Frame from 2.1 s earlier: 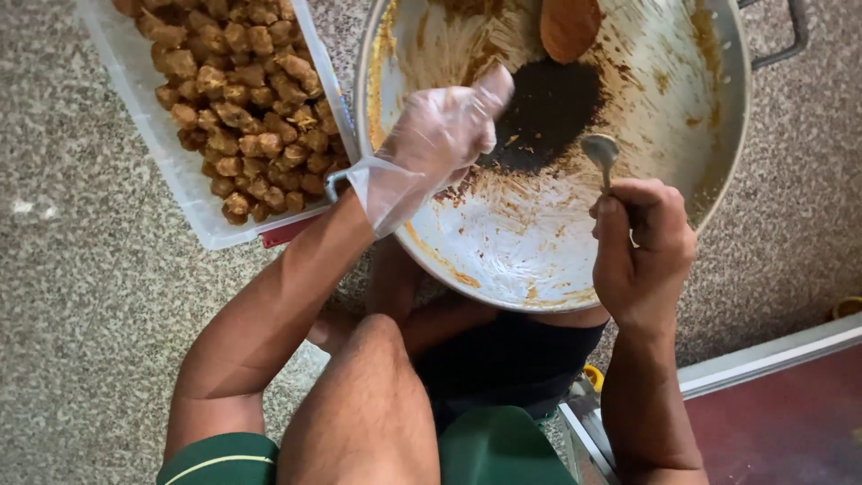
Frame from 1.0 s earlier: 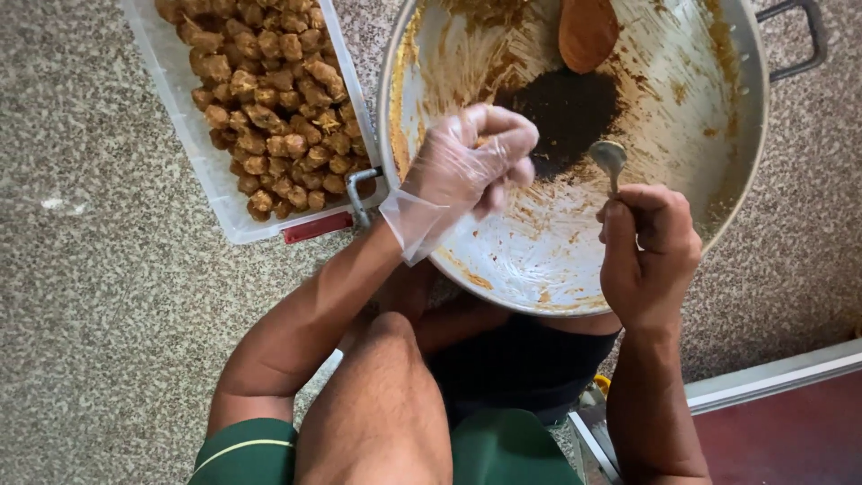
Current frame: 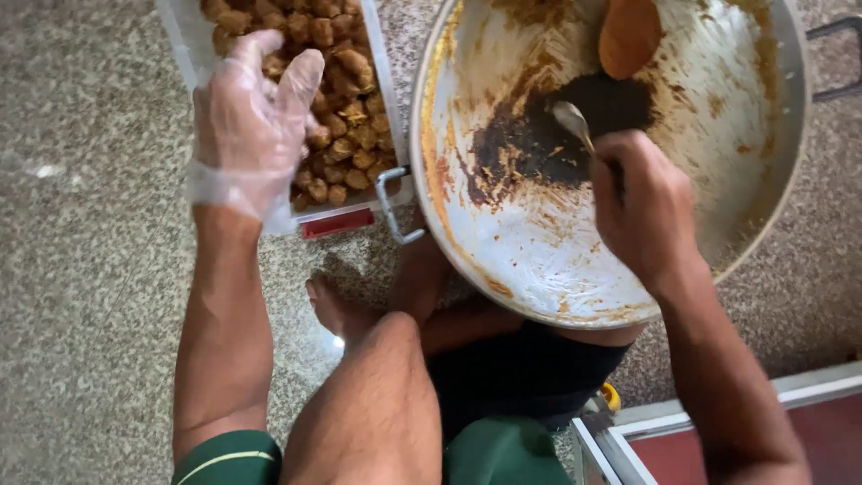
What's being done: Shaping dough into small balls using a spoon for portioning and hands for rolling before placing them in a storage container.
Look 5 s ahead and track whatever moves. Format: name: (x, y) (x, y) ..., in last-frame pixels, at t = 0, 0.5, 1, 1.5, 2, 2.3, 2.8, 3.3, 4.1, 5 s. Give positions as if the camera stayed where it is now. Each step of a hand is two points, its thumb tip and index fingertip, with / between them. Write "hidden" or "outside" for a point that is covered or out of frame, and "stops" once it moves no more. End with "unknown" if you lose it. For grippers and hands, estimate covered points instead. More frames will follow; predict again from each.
small metal spoon: (576, 128) (534, 8) (535, 44) (550, 27) (545, 130) (570, 176) (603, 180) (585, 181) (611, 151) (599, 187)
brown dough ball: hidden hidden hidden (539, 12) (528, 107) (534, 117) (546, 138) (561, 144) hidden hidden
left hand: (316, 53)/(268, 26) (409, 197)/(369, 105) (425, 175)/(394, 116) (415, 169)/(376, 109) (495, 142)/(494, 58) (563, 157)/(578, 123) (576, 157)/(571, 129) (571, 170)/(591, 128) (571, 147)/(574, 146) (535, 87)/(521, 149)
right hand: (603, 160)/(599, 156) (562, 42)/(559, 36) (539, 69)/(541, 82) (566, 52)/(568, 43) (557, 162)/(561, 164) (583, 203)/(583, 199) (623, 215)/(628, 216) (617, 206)/(627, 209) (640, 178)/(638, 185) (626, 210)/(634, 213)

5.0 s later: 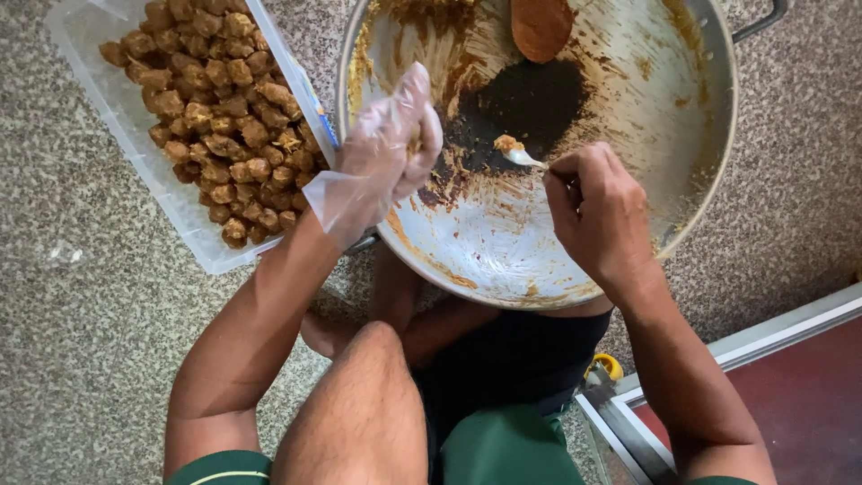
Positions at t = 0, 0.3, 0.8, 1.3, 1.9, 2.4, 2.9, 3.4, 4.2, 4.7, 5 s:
small metal spoon: (525, 159) (517, 166) (518, 166) (521, 174) (486, 107) (438, 6) (422, 9) (406, 11) (480, 166) (505, 162) (515, 162)
brown dough ball: hidden hidden (412, 149) (207, 142) hidden hidden hidden hidden hidden hidden hidden
left hand: (418, 75)/(425, 137) (429, 74)/(448, 74) (432, 118)/(454, 129) (182, 82)/(229, 66) (169, 100)/(197, 68) (299, 192)/(291, 132) (302, 191)/(280, 134) (315, 191)/(286, 131) (473, 148)/(482, 140) (437, 96)/(446, 112) (427, 88)/(428, 89)
right hand: (557, 176)/(563, 177) (549, 180)/(555, 181) (548, 184)/(555, 181) (546, 189)/(554, 182) (524, 119)/(524, 122) (470, 42)/(464, 23) (431, 61)/(434, 78) (433, 39)/(434, 40) (500, 191)/(488, 182) (522, 199)/(521, 195) (530, 199)/(531, 193)

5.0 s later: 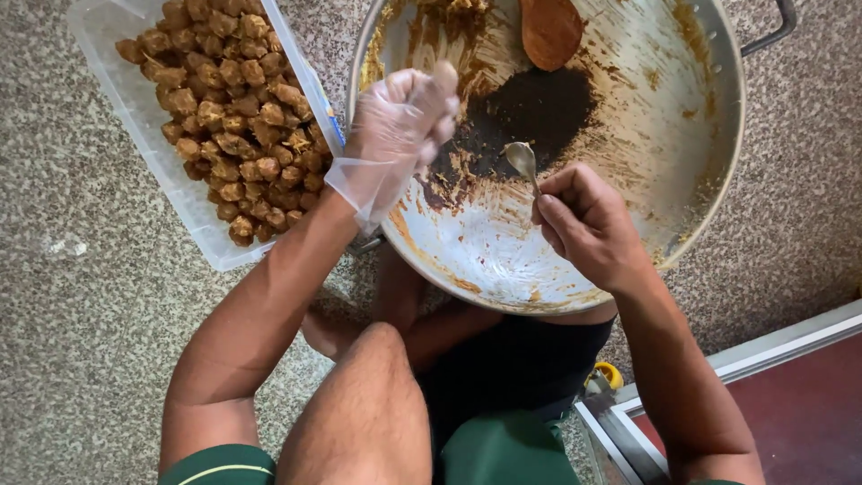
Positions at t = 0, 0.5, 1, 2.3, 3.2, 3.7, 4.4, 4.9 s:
small metal spoon: (525, 166) (529, 165) (519, 173) (521, 174) (469, 32) hidden hidden (478, 174)
left hand: (443, 91)/(444, 91) (466, 134)/(467, 91) (400, 77)/(437, 156) (253, 76)/(241, 44) (330, 173)/(320, 129) (356, 164)/(331, 120) (355, 163)/(333, 122) (481, 164)/(488, 115)
right hand: (540, 203)/(540, 198) (541, 202)/(541, 199) (540, 210)/(537, 204) (540, 209)/(537, 203) (498, 48)/(498, 40) (478, 55)/(481, 39) (468, 64)/(468, 78) (500, 190)/(490, 186)

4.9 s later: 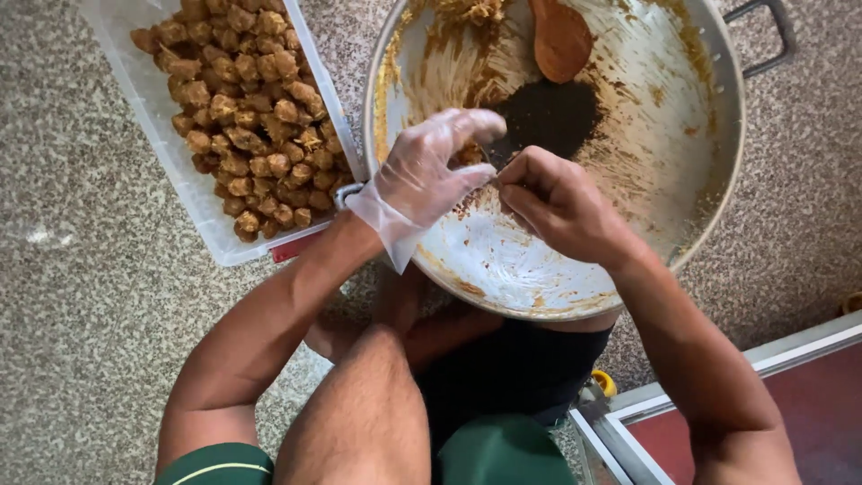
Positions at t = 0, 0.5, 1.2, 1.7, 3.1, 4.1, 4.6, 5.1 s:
small metal spoon: (490, 179) (530, 166) (532, 172) (466, 44) (520, 158) (513, 182) (527, 179) (528, 181)
brown dough ball: (467, 156) (451, 141) hidden hidden hidden hidden (429, 122) (417, 129)
left hand: (494, 169)/(505, 120) (456, 88)/(476, 117) (474, 116)/(485, 123) (453, 166)/(461, 134) (424, 73)/(420, 150) (452, 93)/(453, 140) (473, 133)/(468, 104) (450, 92)/(450, 79)
right hand: (511, 196)/(501, 191) (546, 206)/(551, 209) (546, 209)/(550, 212) (490, 75)/(494, 73) (539, 200)/(541, 196) (527, 225)/(525, 217) (539, 221)/(536, 211) (541, 222)/(537, 215)

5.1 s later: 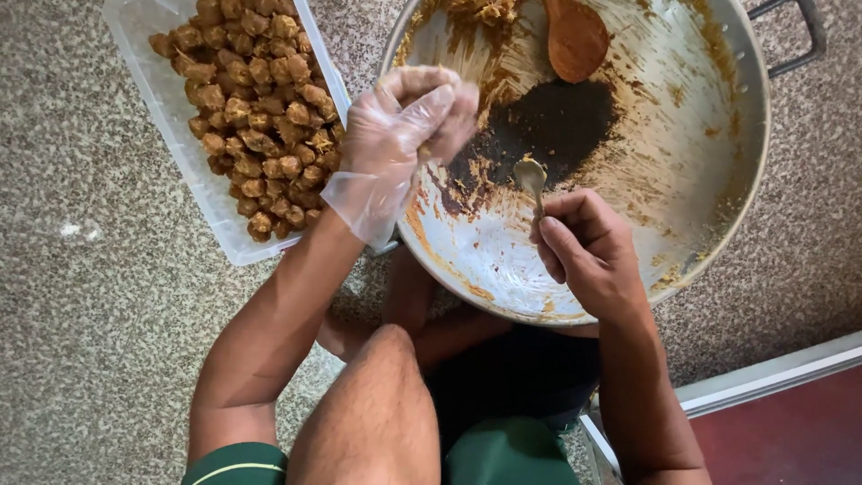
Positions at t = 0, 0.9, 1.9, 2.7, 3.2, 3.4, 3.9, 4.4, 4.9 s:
small metal spoon: (533, 183) (541, 181) (549, 183) (552, 181) (553, 164) (536, 158) (508, 34) (511, 44) (515, 54)
brown dough ball: (420, 131) (394, 146) (181, 86) hidden hidden hidden hidden hidden hidden
left hand: (453, 95)/(453, 82) (384, 80)/(433, 110) (148, 105)/(186, 88) (293, 155)/(303, 134) (307, 159)/(312, 169) (262, 120)/(309, 127) (341, 188)/(354, 139) (367, 191)/(366, 143) (366, 187)/(369, 143)
right hand: (546, 225)/(542, 218) (555, 223)/(552, 218) (561, 224)/(559, 215) (563, 220)/(560, 211) (567, 205)/(570, 195) (551, 195)/(552, 194) (533, 51)/(541, 35) (522, 56)/(520, 53) (550, 77)/(542, 84)

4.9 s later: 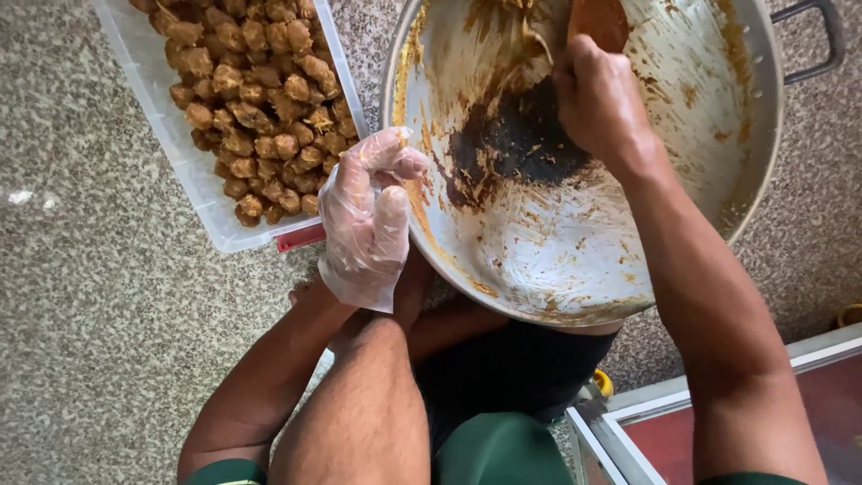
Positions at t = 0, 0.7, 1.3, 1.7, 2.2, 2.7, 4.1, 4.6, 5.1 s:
small metal spoon: (539, 43) (512, 167) (495, 199) (511, 243) (535, 211) (545, 153) (537, 160) (501, 157) (510, 195)
brown dough ball: hidden (493, 155) (476, 193) (472, 190) (466, 185) (457, 179) hidden (437, 174) hidden
left hand: (402, 185)/(400, 135) (417, 148)/(417, 116) (424, 150)/(420, 113) (509, 228)/(501, 162) (521, 192)/(531, 200) (480, 134)/(494, 117) (448, 121)/(471, 156) (446, 123)/(465, 130) (466, 133)/(475, 130)
right hand: (573, 71)/(565, 78) (542, 188)/(540, 198) (512, 206)/(515, 216) (533, 266)/(530, 266) (558, 237)/(554, 244) (564, 167)/(569, 187) (564, 175)/(565, 193) (527, 166)/(529, 176) (544, 197)/(551, 211)

